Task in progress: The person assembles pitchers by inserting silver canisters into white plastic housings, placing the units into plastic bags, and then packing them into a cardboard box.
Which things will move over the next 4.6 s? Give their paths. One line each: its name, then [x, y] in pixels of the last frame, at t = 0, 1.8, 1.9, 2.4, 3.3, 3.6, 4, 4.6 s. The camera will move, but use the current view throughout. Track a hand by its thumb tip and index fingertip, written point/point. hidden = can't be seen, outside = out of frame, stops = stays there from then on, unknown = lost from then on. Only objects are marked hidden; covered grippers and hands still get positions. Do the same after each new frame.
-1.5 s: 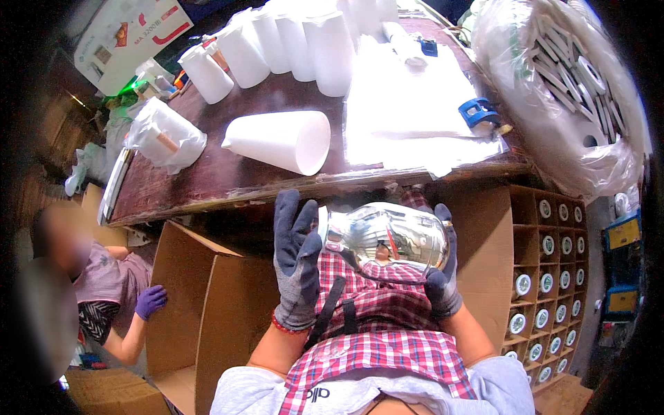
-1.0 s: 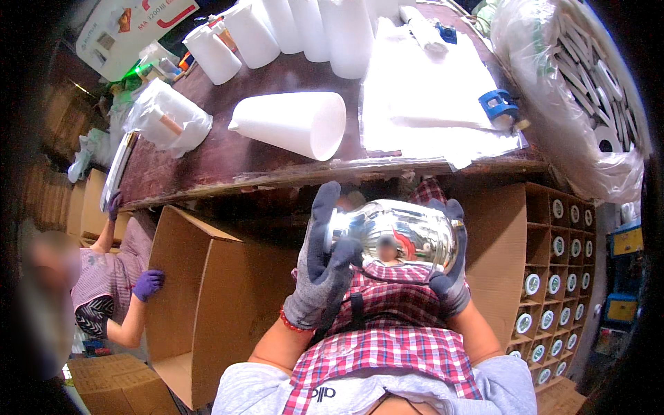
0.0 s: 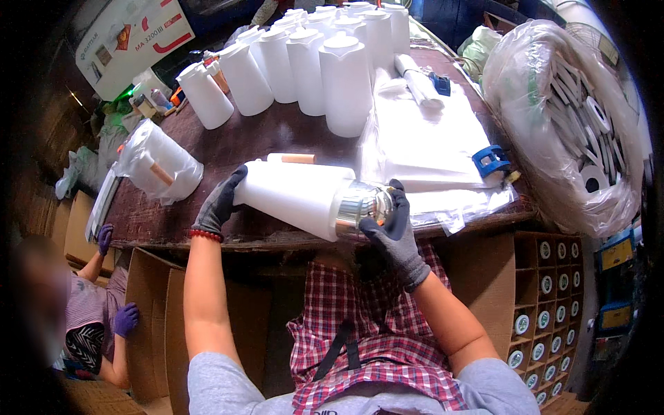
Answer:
silver canister: [361, 207] [345, 251] [345, 251] hidden hidden hidden hidden hidden
white pitcher with wooden handle: [296, 197] [339, 256] [337, 257] [340, 274] [348, 286] [357, 297] [365, 285] [350, 288]
white plastic base ring: hidden [564, 111] [559, 106] [390, 245] [433, 259] [434, 259] [460, 259] [449, 272]
left hand: [238, 170]/[248, 173] [272, 278]/[292, 263] [271, 279]/[292, 264] [276, 294]/[292, 276] [256, 307]/[282, 273] [287, 354]/[241, 288] [292, 329]/[290, 273] [236, 317]/[263, 269]
right hand: [357, 226]/[390, 185] [564, 116]/[568, 104] [562, 120]/[566, 106] [401, 269]/[397, 233] [445, 268]/[427, 240] [439, 250]/[419, 232] [464, 283]/[457, 237] [435, 274]/[429, 246]

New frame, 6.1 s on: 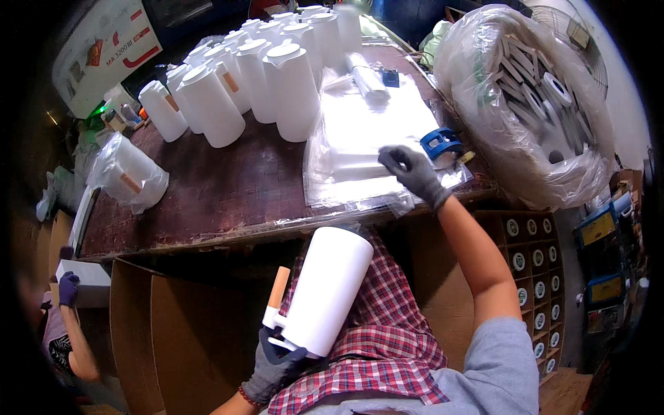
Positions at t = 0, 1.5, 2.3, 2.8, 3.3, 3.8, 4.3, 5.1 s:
white pitcher with wooden handle: [326, 290] [339, 293] [316, 283] [138, 178] [148, 191] stops
clear plastic bag: [365, 156] [328, 257] [313, 276] [136, 179] stops
white pitcher with wooden handle: [293, 92] [293, 92] [293, 92] [293, 92] [293, 92] [270, 140] [271, 299] [277, 296]
silver canister: [518, 261] [518, 261] [518, 261] [518, 261] [520, 259] [545, 239] [347, 291] [335, 287]
left hand: [306, 349]/[278, 321] [274, 288]/[274, 282] [292, 334]/[286, 314] [113, 183]/[118, 182] [278, 57]/[260, 33] [205, 126]/[207, 98] [207, 297]/[220, 284] [220, 283]/[232, 270]
right hand: [381, 164]/[382, 158] [372, 313]/[372, 302] [503, 240]/[501, 229] [509, 274]/[518, 265] [514, 274]/[520, 272] [525, 261]/[526, 246] [331, 289]/[323, 281] [364, 316]/[362, 267]

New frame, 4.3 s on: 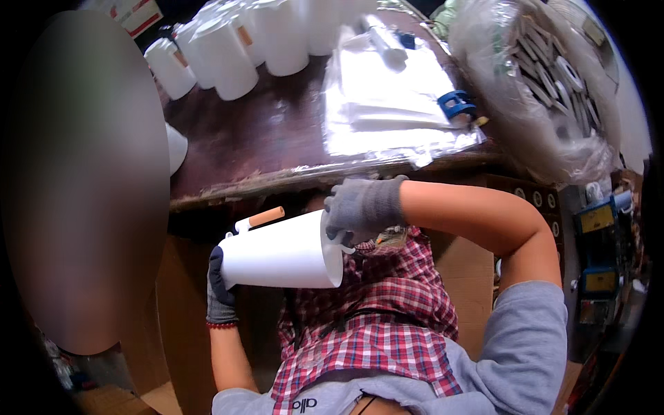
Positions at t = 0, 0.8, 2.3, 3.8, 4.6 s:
white pitcher with wooden handle: [282, 254] [288, 251] [295, 251] [304, 239] [298, 245]
silver canister: [376, 234] [362, 233] [325, 249] hidden hidden
white plastic base ring: hidden hidden [548, 82] [342, 213] [334, 230]
left hand: [218, 253]/[231, 239] [232, 237]/[243, 224] [238, 238]/[254, 226] [244, 249]/[258, 241] [235, 254]/[255, 243]
right hand: [351, 238]/[342, 231] [379, 269]/[379, 218] [531, 89]/[542, 80] [343, 246]/[339, 210] [346, 266]/[324, 190]

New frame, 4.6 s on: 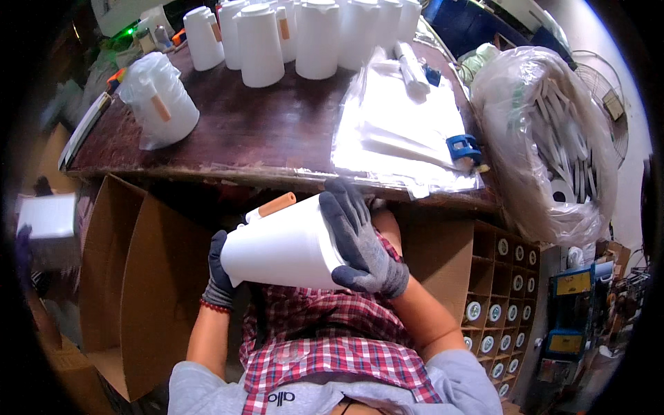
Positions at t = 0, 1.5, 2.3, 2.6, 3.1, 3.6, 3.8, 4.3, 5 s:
white pitcher with wooden handle: [282, 246] [307, 296] [343, 252] [342, 245] [340, 261] [340, 261] [340, 261] [341, 253] [255, 110]
white plastic base ring: [331, 237] [359, 314] [364, 205] [365, 196] hidden hidden hidden hidden hidden
clear plastic bag: hidden hidden hidden [398, 133] [367, 137] [344, 201] [355, 242] [341, 250] [255, 100]
left hand: [218, 238]/[241, 232] [271, 251]/[289, 247] [335, 335]/[353, 316] [356, 308]/[370, 285] [373, 160]/[377, 160] [313, 229]/[313, 219] [297, 280]/[297, 268] [300, 332]/[296, 316] [343, 287]/[376, 241]
right hand: [332, 275]/[328, 197] [386, 311]/[366, 304] [359, 203]/[360, 200] [409, 136]/[414, 127] [381, 151]/[377, 147] [387, 234]/[384, 232] [401, 285]/[399, 274] [372, 302]/[363, 289] [265, 110]/[275, 124]

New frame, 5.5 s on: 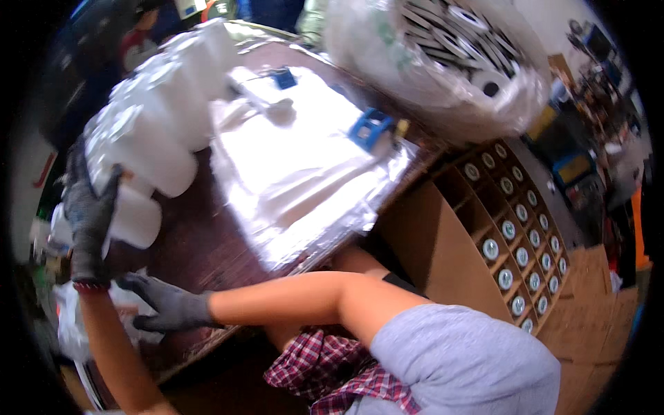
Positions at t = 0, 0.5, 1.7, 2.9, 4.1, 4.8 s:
white pitcher with wooden handle: [127, 215] [115, 230] [249, 329] [280, 357] [272, 351] [273, 352]
silver canister: [472, 171] [472, 171] [471, 168] [320, 334] [304, 339] [285, 345]
left hand: [108, 167]/[82, 144] [91, 191]/[74, 178] [227, 379]/[209, 363] [235, 393]/[242, 377] [234, 392]/[237, 373] [237, 383]/[242, 363]
right hand: [138, 322]/[124, 280] [471, 69]/[482, 52] [469, 177]/[472, 166] [328, 311]/[298, 289] [312, 358]/[294, 328] [451, 60]/[477, 36]

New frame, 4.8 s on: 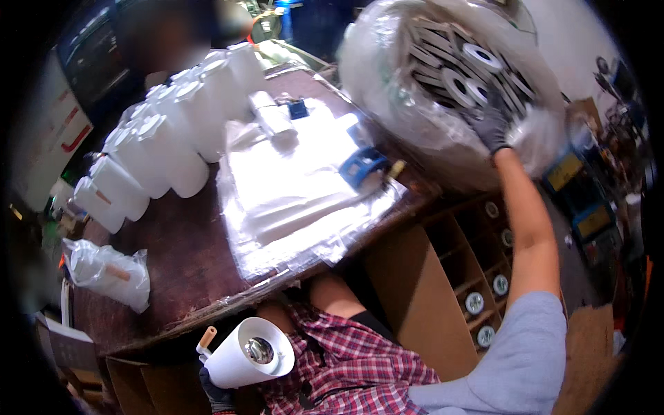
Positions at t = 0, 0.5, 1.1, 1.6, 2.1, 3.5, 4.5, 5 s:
white pitcher with wooden handle: [247, 355] [252, 364] [259, 355] [245, 358] [242, 357] [241, 375] [231, 380] [288, 387]
silver canister: [258, 351] [269, 355] [280, 341] hidden hidden hidden hidden hidden
white plastic base ring: hidden hidden [371, 191] [263, 345] [251, 346] [262, 364] [273, 377] hidden
left hand: [202, 367]/[213, 354] [203, 376]/[214, 366] [208, 371]/[219, 360] [211, 368]/[222, 354] [213, 369]/[226, 357] [211, 386]/[216, 370] [171, 372]/[199, 359] outside
right hand: [461, 104]/[490, 78] [481, 122]/[496, 110] [382, 216]/[367, 135] [275, 372]/[242, 316] [262, 368]/[235, 326] [284, 397]/[240, 333] [312, 414]/[243, 352] [307, 323]/[285, 311]

